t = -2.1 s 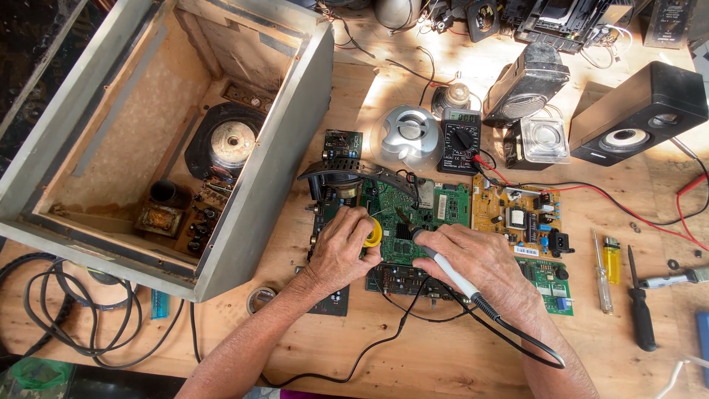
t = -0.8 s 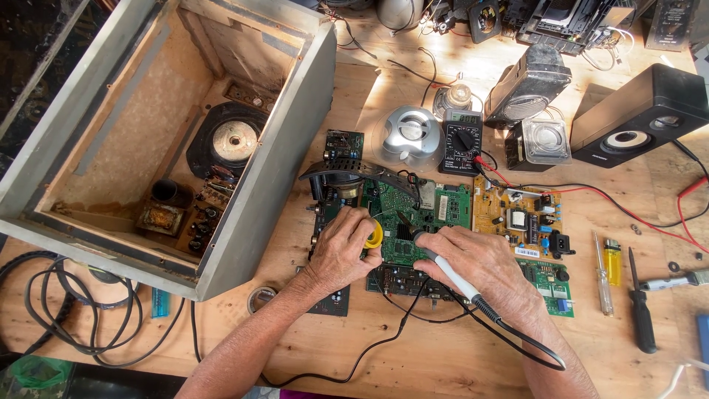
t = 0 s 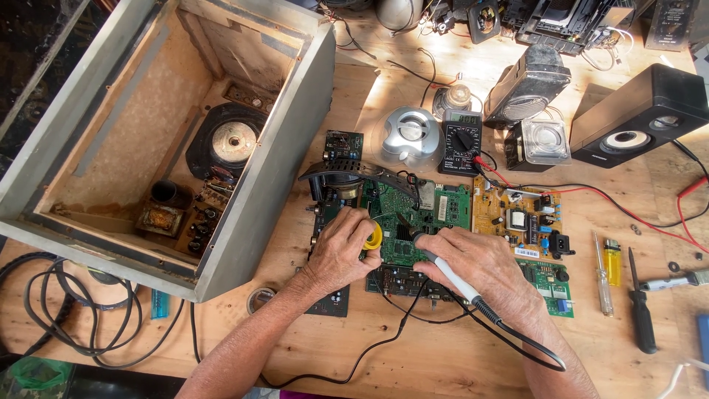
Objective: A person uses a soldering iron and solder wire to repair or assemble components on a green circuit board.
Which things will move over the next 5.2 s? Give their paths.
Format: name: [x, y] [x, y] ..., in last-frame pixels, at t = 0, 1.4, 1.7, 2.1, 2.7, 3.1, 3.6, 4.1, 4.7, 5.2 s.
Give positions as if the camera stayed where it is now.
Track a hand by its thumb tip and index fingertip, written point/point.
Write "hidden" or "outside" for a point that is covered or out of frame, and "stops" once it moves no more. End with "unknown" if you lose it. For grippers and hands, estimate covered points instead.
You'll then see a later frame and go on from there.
white and grey soldering iron: [441, 263] [441, 264] [441, 263] [442, 261] [442, 260] [450, 262] [514, 225] [404, 206] [414, 200] [443, 196]
yellow solder wire spool: [372, 235] [372, 235] [371, 233] [370, 230] [371, 231] [369, 230] [350, 222] [321, 260] [294, 290] [313, 266]
curved black panel with speaker and small circuit board: [360, 175] [360, 175] [360, 175] [360, 175] [360, 175] [360, 175] [360, 175] [359, 180] [367, 166] [382, 150]
left hand: [371, 241]/[373, 232] [373, 239]/[373, 232] [371, 240]/[372, 230] [370, 239]/[371, 228] [371, 239]/[372, 229] [369, 237]/[371, 228] [355, 228]/[351, 222] [334, 264]/[320, 255] [309, 290]/[293, 284] [327, 270]/[313, 262]
right hand: [421, 257]/[417, 245] [422, 258]/[417, 244] [421, 256]/[418, 244] [421, 256]/[418, 243] [421, 255]/[418, 241] [419, 263]/[423, 243] [501, 203]/[481, 206] [421, 215]/[413, 185] [422, 184]/[421, 177] [443, 174]/[441, 166]

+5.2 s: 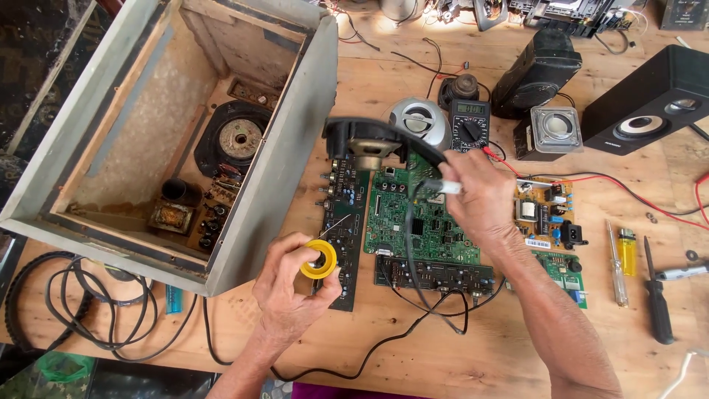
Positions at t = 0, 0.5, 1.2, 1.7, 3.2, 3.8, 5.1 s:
white and grey soldering iron: [448, 186] [505, 64] [404, 53] [395, 69] [494, 52] [605, 183] [532, 207]
yellow solder wire spool: [318, 258] [342, 237] [333, 239] [327, 244] [321, 241] [398, 207] [437, 203]
curved black panel with speaker and small circuit board: [385, 142] [436, 35] [387, 26] [405, 42] [413, 62] stops
left hand: [332, 262]/[318, 254] [354, 241]/[340, 235] [345, 241]/[334, 238] [341, 248]/[329, 242] [342, 251]/[325, 248] [415, 220]/[399, 219] [442, 216]/[438, 194]
right hand: [447, 164]/[445, 156] [471, 69]/[470, 72] [395, 48]/[395, 43] [396, 63]/[393, 59] outside/[470, 10] [571, 183]/[573, 167] [502, 193]/[509, 190]

